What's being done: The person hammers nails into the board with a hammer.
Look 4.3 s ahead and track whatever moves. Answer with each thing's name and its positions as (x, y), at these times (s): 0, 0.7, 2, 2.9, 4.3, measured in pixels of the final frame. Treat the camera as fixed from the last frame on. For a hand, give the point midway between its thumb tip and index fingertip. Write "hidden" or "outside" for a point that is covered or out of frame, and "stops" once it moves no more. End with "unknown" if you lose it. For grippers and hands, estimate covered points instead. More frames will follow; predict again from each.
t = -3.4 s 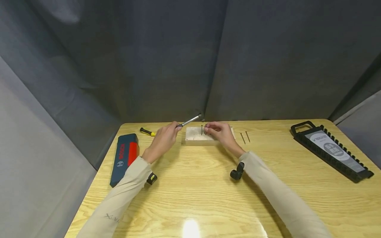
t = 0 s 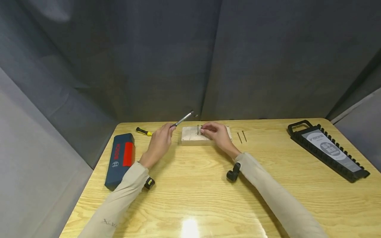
small claw hammer: (178, 123) (180, 119) (178, 117) (177, 112) (181, 128)
left hand: (182, 128) (184, 124) (183, 123) (182, 120) (183, 133)

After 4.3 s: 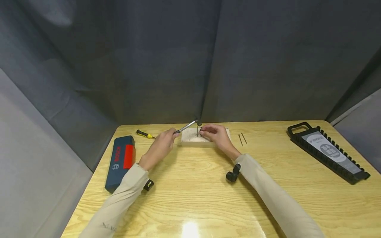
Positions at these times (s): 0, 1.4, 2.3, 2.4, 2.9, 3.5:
right hand: (206, 131) (206, 131) (231, 124) (236, 124) (248, 138) unknown

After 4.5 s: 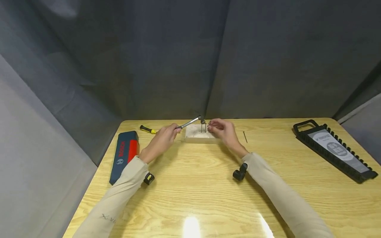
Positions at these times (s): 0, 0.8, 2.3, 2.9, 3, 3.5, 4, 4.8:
small claw hammer: (183, 126) (188, 119) (188, 126) (189, 125) (189, 126) (189, 126) (188, 127) (187, 115)
left hand: (187, 130) (190, 124) (190, 130) (191, 125) (191, 128) (192, 129) (190, 129) (190, 121)

